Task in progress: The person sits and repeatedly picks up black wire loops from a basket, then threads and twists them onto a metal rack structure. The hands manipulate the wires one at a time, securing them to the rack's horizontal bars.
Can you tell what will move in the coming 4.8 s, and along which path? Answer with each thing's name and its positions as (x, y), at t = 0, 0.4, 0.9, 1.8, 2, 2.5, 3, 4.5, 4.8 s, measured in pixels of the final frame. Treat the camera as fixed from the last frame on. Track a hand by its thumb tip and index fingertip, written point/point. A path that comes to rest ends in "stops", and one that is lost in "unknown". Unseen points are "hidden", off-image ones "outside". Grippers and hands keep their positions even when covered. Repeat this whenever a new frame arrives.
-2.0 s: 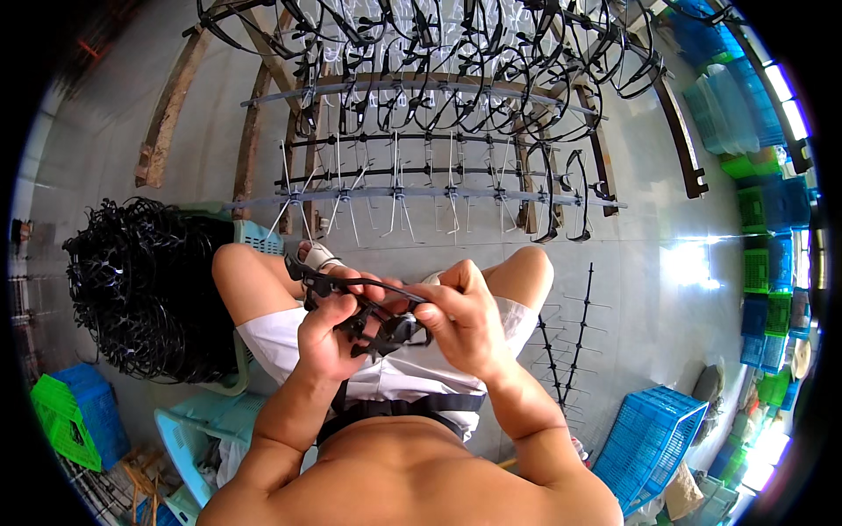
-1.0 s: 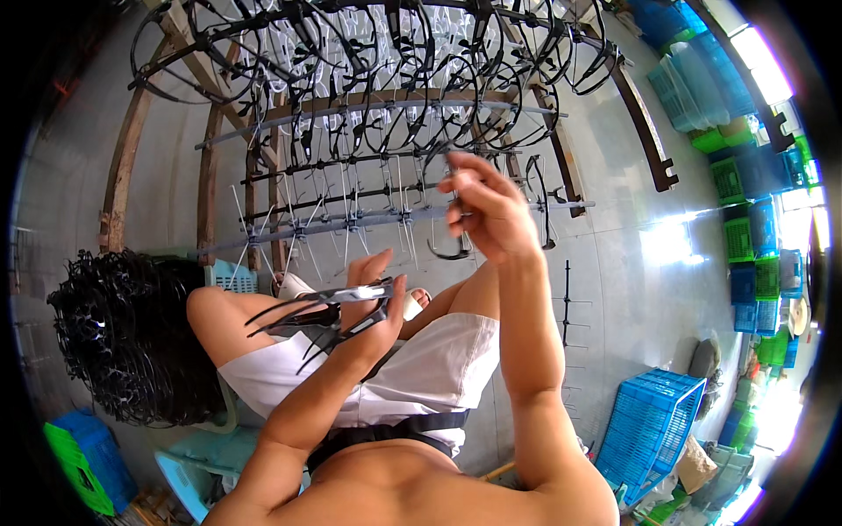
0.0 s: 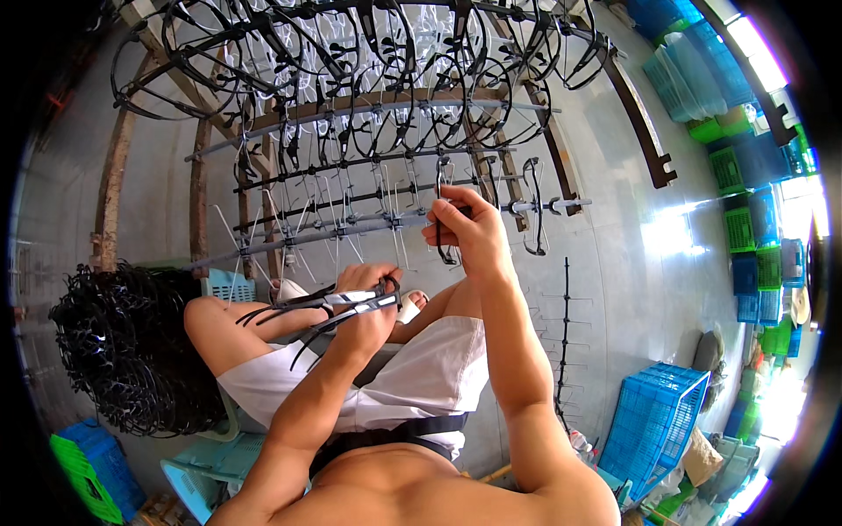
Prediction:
black plastic glasses frame: hidden hidden hidden (360, 317) (440, 348) (368, 222) (372, 217) (379, 224) (373, 225)
small bunch of black glasses frames: (342, 306) (338, 295) (339, 298) (291, 409) (286, 401) (302, 336) (299, 334) (295, 308) (295, 307)
left hand: (392, 280)/(393, 275) (398, 266)/(388, 263) (402, 278)/(393, 274) (383, 422)/(367, 396) (370, 402)/(343, 376) (345, 298)/(336, 290) (340, 292)/(334, 289) (339, 288)/(338, 282) (345, 284)/(339, 283)
right hand: (439, 203)/(437, 193) (441, 207)/(437, 208) (442, 199)/(452, 191) (391, 333)/(361, 347) (501, 319)/(456, 325) (376, 202)/(376, 205) (381, 207)/(383, 208) (387, 215)/(399, 196) (393, 271)/(404, 262)

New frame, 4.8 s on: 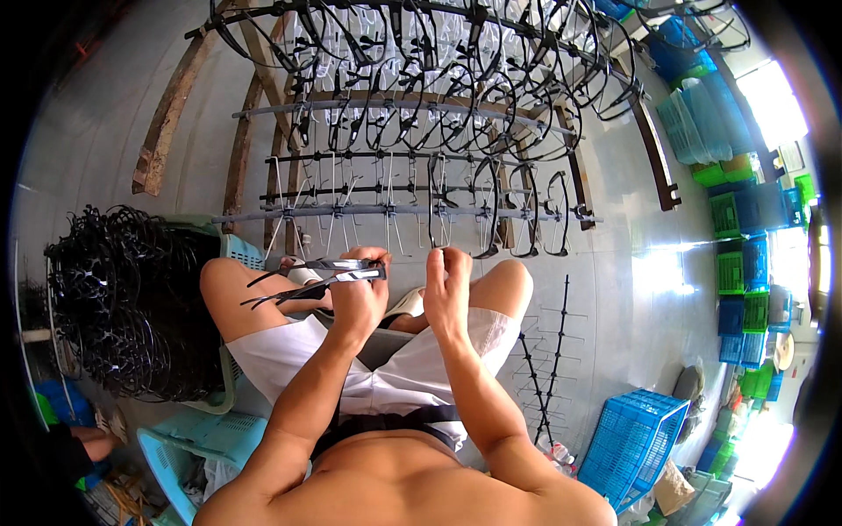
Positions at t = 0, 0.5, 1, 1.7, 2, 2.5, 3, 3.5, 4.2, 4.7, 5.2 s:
black plastic glasses frame: hidden hidden (341, 308) (467, 342) (433, 183) (368, 213) (372, 214) (367, 222) (369, 219) (376, 210) (376, 210)
black plastic glasses frame: hidden hidden hidden (324, 380) (310, 316) (314, 316) (314, 308) (318, 293) (323, 304) (298, 307) (344, 343)
small bunch of black glasses frames: (331, 275) (321, 274) (287, 306) hidden hidden hidden hidden hidden hidden hidden hidden
left hand: (385, 260)/(380, 257) (378, 265)/(373, 256) (317, 335)/(322, 299) (344, 379)/(358, 355) (323, 267)/(313, 246) (329, 274)/(327, 262) (330, 266)/(325, 257) (326, 247)/(321, 241) (329, 257)/(326, 248) (272, 304)/(275, 260) (331, 334)/(279, 282)
right hand: (433, 253)/(440, 248) (434, 259)/(448, 247) (365, 310)/(358, 292) (465, 304)/(446, 305) (438, 156)/(432, 153) (368, 197)/(366, 192) (373, 204)/(370, 202) (373, 210)/(368, 214) (371, 189)/(370, 194) (337, 285)/(342, 287) (366, 268)/(325, 257)

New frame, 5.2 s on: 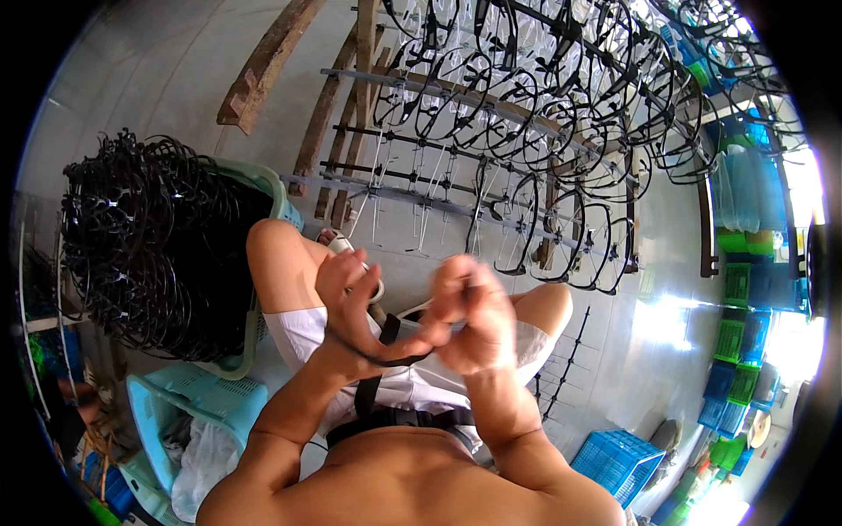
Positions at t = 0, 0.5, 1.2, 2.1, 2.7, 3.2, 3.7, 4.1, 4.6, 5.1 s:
black plastic glasses frame: (428, 345) (393, 192) (402, 202) (417, 213) (419, 205) stops
black plastic glasses frame: hidden hidden hidden hidden hidden (209, 273) (184, 302) (341, 178) (345, 190) (350, 198)
left hand: (413, 332)/(374, 268) (353, 245)/(348, 236) (351, 236)/(349, 230) (357, 240)/(353, 232) (230, 260)/(226, 252) (177, 260)/(169, 243) (233, 280)/(224, 259) (336, 254)/(323, 212) (350, 251)/(342, 221) (353, 248)/(351, 223)
right hand: (499, 283)/(456, 260) (405, 157)/(396, 159) (409, 184)/(404, 176) (426, 171)/(418, 170) (303, 273)/(298, 249) (230, 283)/(220, 275) (202, 319)/(200, 304) (353, 148)/(343, 152) (350, 159)/(343, 166) (347, 166)/(347, 168)

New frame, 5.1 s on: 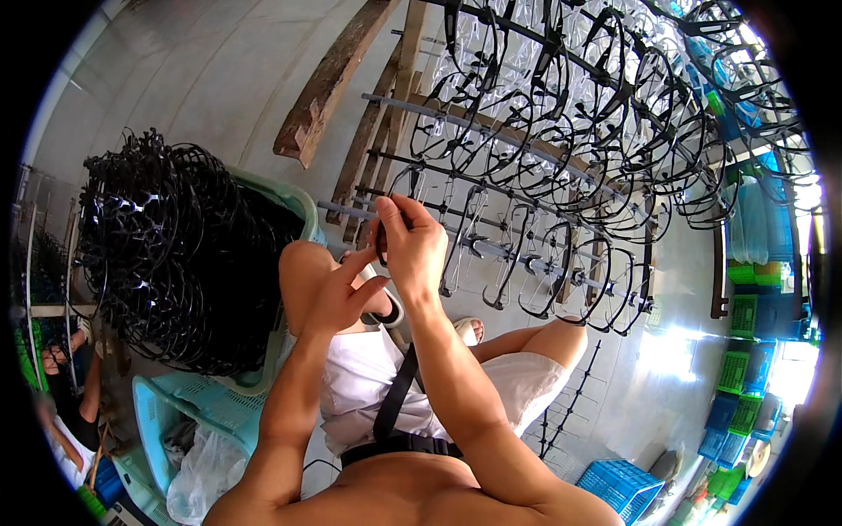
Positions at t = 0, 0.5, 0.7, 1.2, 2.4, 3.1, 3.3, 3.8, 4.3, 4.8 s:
large bunch of black glasses frames: hidden hidden hidden hidden (254, 282) (302, 365) (333, 356) (446, 363) (501, 382) (506, 340)
black plastic glasses frame: hidden hidden hidden hidden hidden hidden hidden hidden (678, 378) (641, 301)
left hand: (383, 280)/(382, 255) (386, 275)/(393, 270) (387, 272)/(392, 268) (238, 257)/(215, 237) (270, 294)/(246, 268) (257, 371)/(321, 307) (321, 363)/(337, 299) (456, 348)/(454, 327) (535, 369)/(546, 340) (541, 326)/(543, 309)
right hand: (386, 201)/(383, 202) (386, 209)/(386, 211) (385, 207)/(386, 210) (373, 330)/(393, 294) (256, 270)/(261, 273) (345, 389)/(314, 370) (378, 367)/(375, 342) (474, 362)/(484, 349) (684, 386)/(676, 375) (649, 295)/(642, 289)

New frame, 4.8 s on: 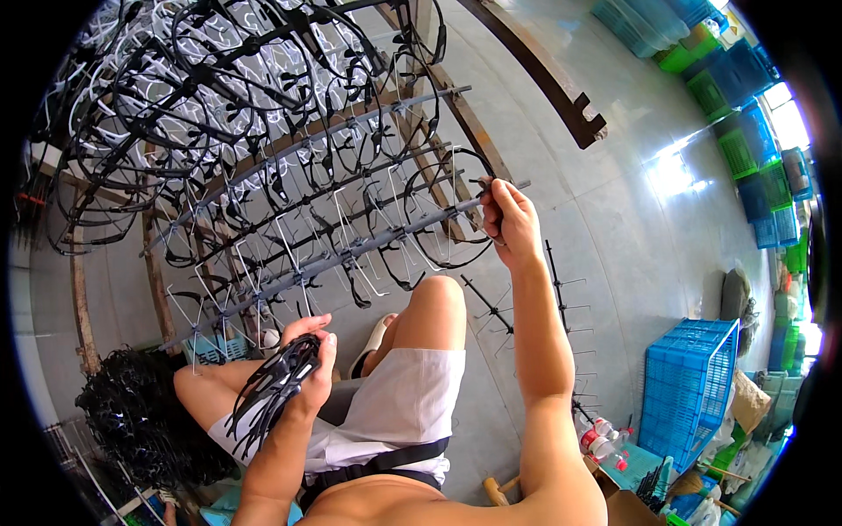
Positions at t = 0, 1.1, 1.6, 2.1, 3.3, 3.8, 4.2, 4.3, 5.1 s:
large bunch of black glasses frames: (279, 381) (274, 356) (279, 361) (283, 361) (293, 361) (328, 392) (345, 368) (343, 365) (330, 339)
black plastic glasses frame: (492, 197) (502, 213) (508, 200) (507, 191) (514, 193) stops
black plastic glasses frame: hidden hidden hidden hidden hidden (548, 303) (426, 206) stops
left hand: (331, 339)/(320, 320) (315, 324)/(308, 314) (328, 336)/(322, 325) (337, 334)/(333, 324) (303, 335)/(314, 313) (338, 395)/(340, 345) (375, 370)/(381, 335) (369, 363)/(376, 325) (349, 321)/(343, 271)
right hand: (500, 182)/(484, 183) (499, 240)/(498, 219) (516, 195)/(500, 193) (474, 153)/(483, 165) (373, 310)/(372, 284) (559, 296)/(549, 283) (432, 198)/(425, 194) stops

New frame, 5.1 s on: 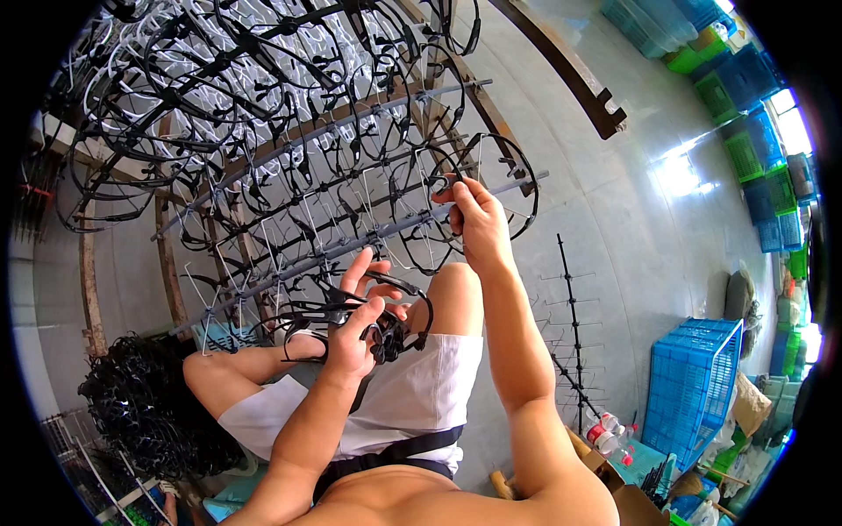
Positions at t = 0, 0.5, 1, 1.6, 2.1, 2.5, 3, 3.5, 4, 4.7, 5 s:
large bunch of black glasses frames: (355, 320) (362, 318) (363, 308) (369, 306) (362, 321) (350, 324) (352, 316) (351, 311) (353, 311) (342, 315) (330, 359)
black plastic glasses frame: (447, 188) (452, 190) (464, 196) (476, 213) (472, 204) stops
black plastic glasses frame: hidden hidden hidden hidden (460, 304) (480, 251) (398, 218) (404, 231) (409, 239) (420, 234) (420, 234)
left hand: (377, 300)/(369, 252) (395, 291)/(395, 261) (393, 276)/(396, 249) (387, 272)/(395, 247) (380, 286)/(390, 257) (379, 293)/(380, 261) (391, 292)/(394, 256) (377, 281)/(385, 253) (371, 285)/(376, 256) (377, 289)/(384, 266) (340, 331)/(354, 307)
right hand: (458, 183)/(445, 178) (459, 187)/(446, 181) (471, 208)/(454, 198) (460, 247)/(457, 242) (458, 318)/(448, 302) (494, 246)/(472, 233) (391, 193)/(385, 190) (410, 212)/(391, 211) (403, 274)/(408, 242) (428, 288)/(438, 239) (398, 353)/(394, 338)

